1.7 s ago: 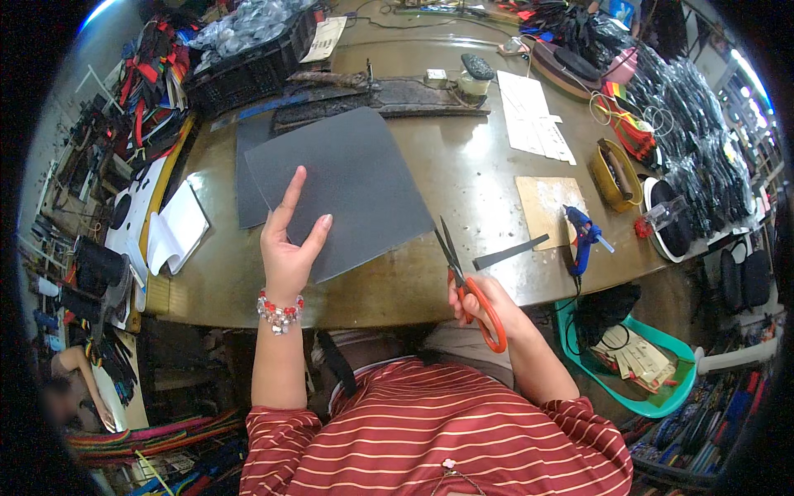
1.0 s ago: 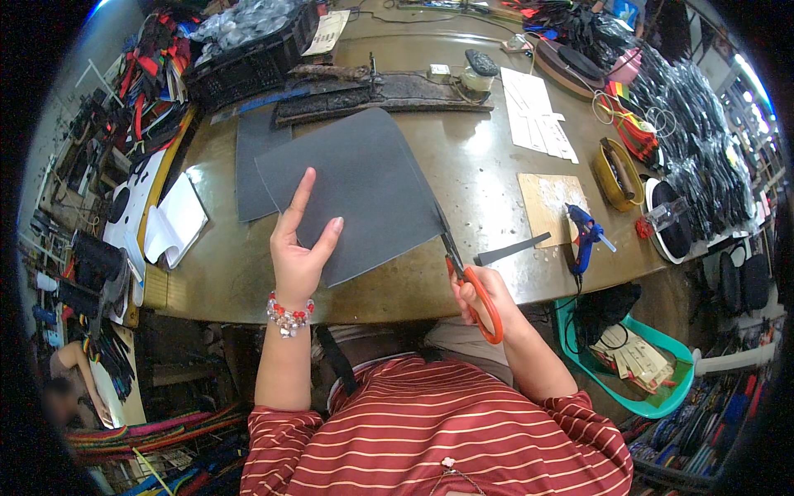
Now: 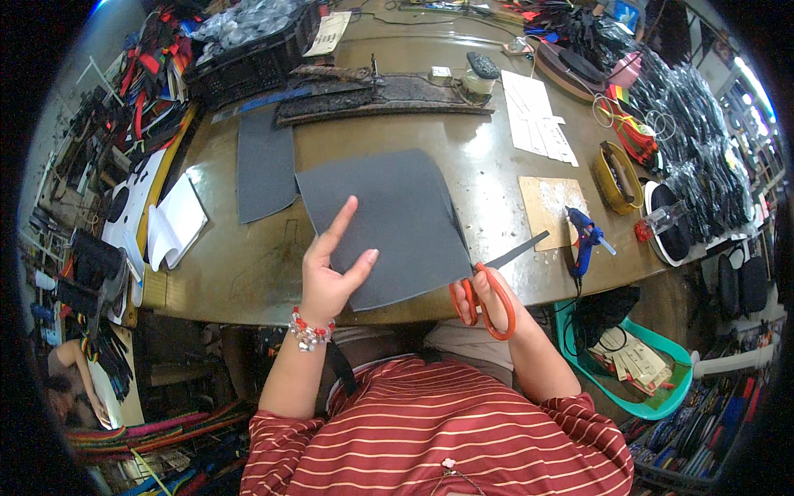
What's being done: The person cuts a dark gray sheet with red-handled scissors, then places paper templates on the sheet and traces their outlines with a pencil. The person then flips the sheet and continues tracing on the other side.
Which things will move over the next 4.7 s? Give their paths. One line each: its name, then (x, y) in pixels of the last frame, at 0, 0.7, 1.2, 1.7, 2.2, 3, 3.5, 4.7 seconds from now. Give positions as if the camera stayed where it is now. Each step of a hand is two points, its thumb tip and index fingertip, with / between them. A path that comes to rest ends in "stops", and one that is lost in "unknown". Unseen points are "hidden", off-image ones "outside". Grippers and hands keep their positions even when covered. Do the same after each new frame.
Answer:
large dark gray sheet: (387, 226) (395, 241) (393, 243) (394, 244) (387, 245) (342, 228) (301, 153) (340, 234)
red-handled scissors: (474, 270) (475, 272) (474, 272) (477, 273) (471, 272) (477, 312) (493, 291) (478, 290)
left hand: (372, 255)/(351, 200) (384, 281)/(367, 227) (384, 282)/(365, 231) (385, 284)/(365, 230) (347, 265)/(322, 207) (325, 236)/(323, 211) (274, 165)/(270, 131) (317, 234)/(318, 198)
right hand: (474, 272)/(465, 301) (483, 276)/(456, 299) (470, 277)/(463, 299) (475, 287)/(458, 296) (462, 281)/(467, 302) (463, 333)/(482, 322) (475, 314)/(478, 282) (467, 316)/(467, 285)

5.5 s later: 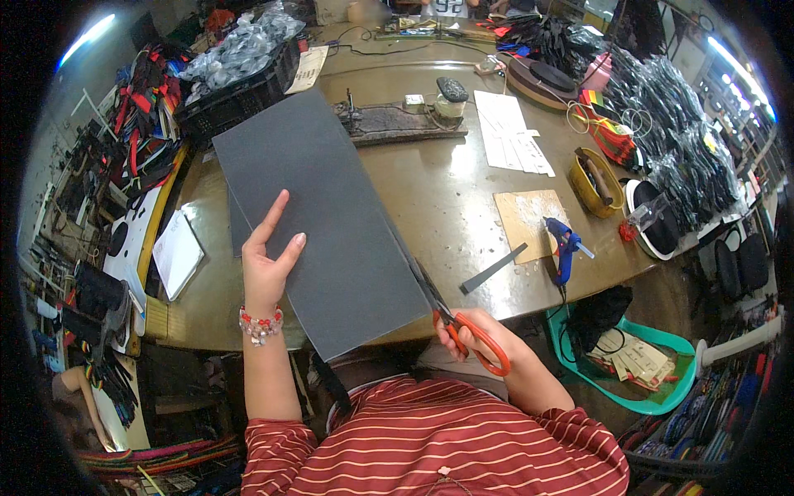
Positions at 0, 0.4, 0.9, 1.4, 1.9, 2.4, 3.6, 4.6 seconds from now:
large dark gray sheet: (323, 223) (317, 225) (369, 243) (372, 236) (367, 230) (386, 241) (394, 255) (411, 263)
red-handled scissors: (449, 316) (470, 312) (462, 297) (467, 296) (466, 297) (475, 288) (478, 273) (489, 240)
left hand: (301, 236)/(284, 193) (300, 244)/(283, 198) (350, 272)/(339, 222) (357, 277)/(345, 226) (358, 277)/(345, 226) (373, 293)/(361, 238) (381, 307)/(376, 255) (395, 311)/(398, 264)
right hand: (458, 331)/(441, 341) (466, 330)/(478, 337) (457, 308)/(462, 324) (462, 310)/(464, 317) (455, 308)/(462, 322) (465, 298)/(470, 311) (465, 279)/(465, 294) (485, 234)/(480, 261)

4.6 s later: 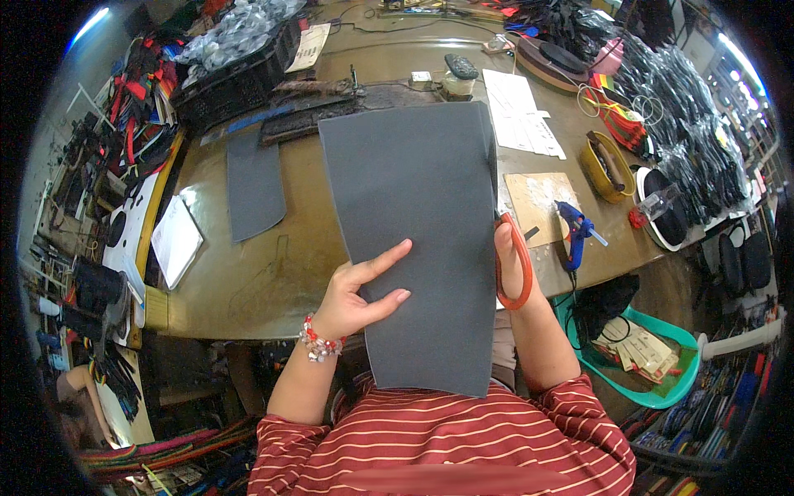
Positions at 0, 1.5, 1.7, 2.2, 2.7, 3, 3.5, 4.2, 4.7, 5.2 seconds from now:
large dark gray sheet: (419, 246) (262, 181) (250, 177) stops
red-handled scissors: (502, 223) (526, 203) (564, 226) (545, 257) (506, 223) (480, 231) stops
short dark gray strip: (531, 233) (531, 233) (531, 233) (511, 238) (229, 347) hidden hidden hidden hidden hidden
long thin dark gray strip: hidden (508, 228) (508, 228) (513, 200) (248, 297) hidden hidden hidden hidden hidden
left hand: (403, 297)/(406, 248) (243, 186)/(231, 152) (259, 160)/(238, 135) (475, 255)/(489, 242) (243, 357)/(240, 341) (197, 375)/(186, 356) unknown
right hand: (500, 218)/(492, 245) (528, 204)/(523, 238) (551, 229)/(552, 249) (530, 247)/(534, 253) (513, 236)/(519, 224) (487, 221)/(480, 198) unknown

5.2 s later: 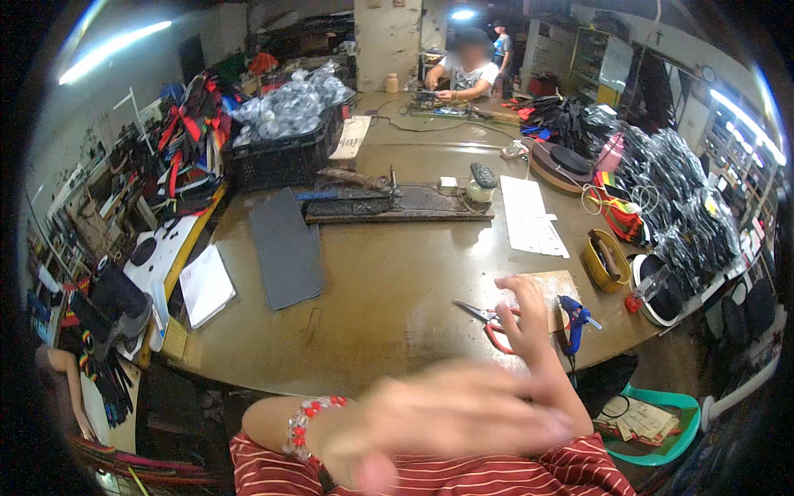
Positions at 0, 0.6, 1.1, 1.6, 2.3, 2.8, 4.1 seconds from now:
red-handled scissors: (490, 321) (477, 298) (475, 282) stops
left hand: (324, 495)/(545, 432) outside (446, 265)/(449, 263) (421, 282)/(423, 292) (414, 285)/(416, 278) stops
right hand: (489, 317)/(498, 293) (476, 299)/(485, 291) (479, 281)/(482, 278) (472, 281)/(483, 296) (471, 289)/(479, 286) (475, 288)/(480, 287) (479, 283)/(484, 284)

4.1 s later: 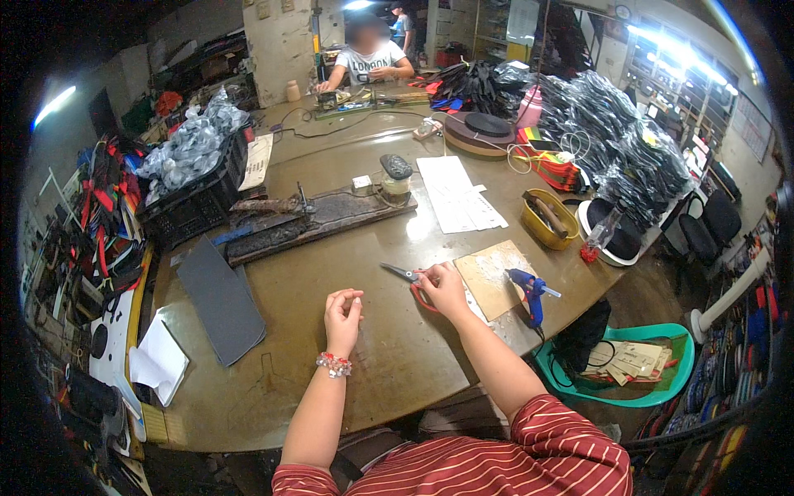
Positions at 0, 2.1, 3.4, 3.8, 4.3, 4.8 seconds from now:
red-handled scissors: (416, 279) (418, 276) (554, 212) (572, 212) (581, 191) (581, 191)
left hand: (358, 300)/(360, 294) (359, 300)/(361, 296) (337, 296)/(340, 293) (344, 304)/(347, 302) (320, 315)/(321, 303) (253, 328)/(253, 307)
right hand: (420, 278)/(426, 278) (419, 286)/(421, 282) (500, 223)/(503, 213) (535, 227)/(547, 215) (544, 213)/(552, 185) (447, 311)/(441, 288)

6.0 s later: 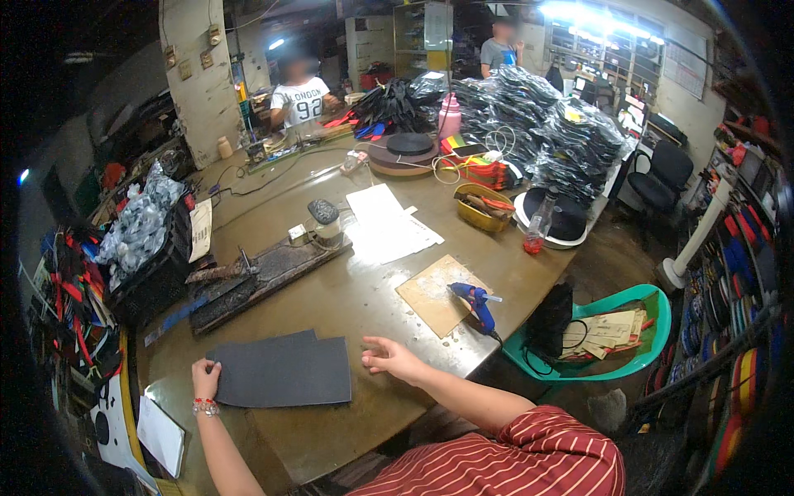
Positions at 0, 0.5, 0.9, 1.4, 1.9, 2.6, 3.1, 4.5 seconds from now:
large dark gray sheet: (283, 376) (283, 375) (300, 379) (312, 357) (326, 378) (326, 378) (326, 378) (258, 332)
dark gray sheet: (267, 346) (269, 346) (294, 362) (310, 362) hidden hidden hidden (285, 336)
white paper template: (403, 218) (403, 218) (403, 218) (403, 218) (403, 218) (403, 218) (403, 218) (404, 200)
left hand: (215, 363)/(208, 363) (219, 373)/(213, 373) (231, 377)/(226, 374) (261, 385)/(250, 375) (152, 471)/(149, 470) outside/(154, 491) outside (267, 352)/(267, 341)
right hand: (362, 359)/(362, 338) (347, 348)/(354, 331) (348, 347)/(353, 327) (390, 339)/(382, 323) (403, 311)/(401, 298) (402, 316)/(399, 309) (390, 329)/(390, 321) (418, 197)/(418, 196)

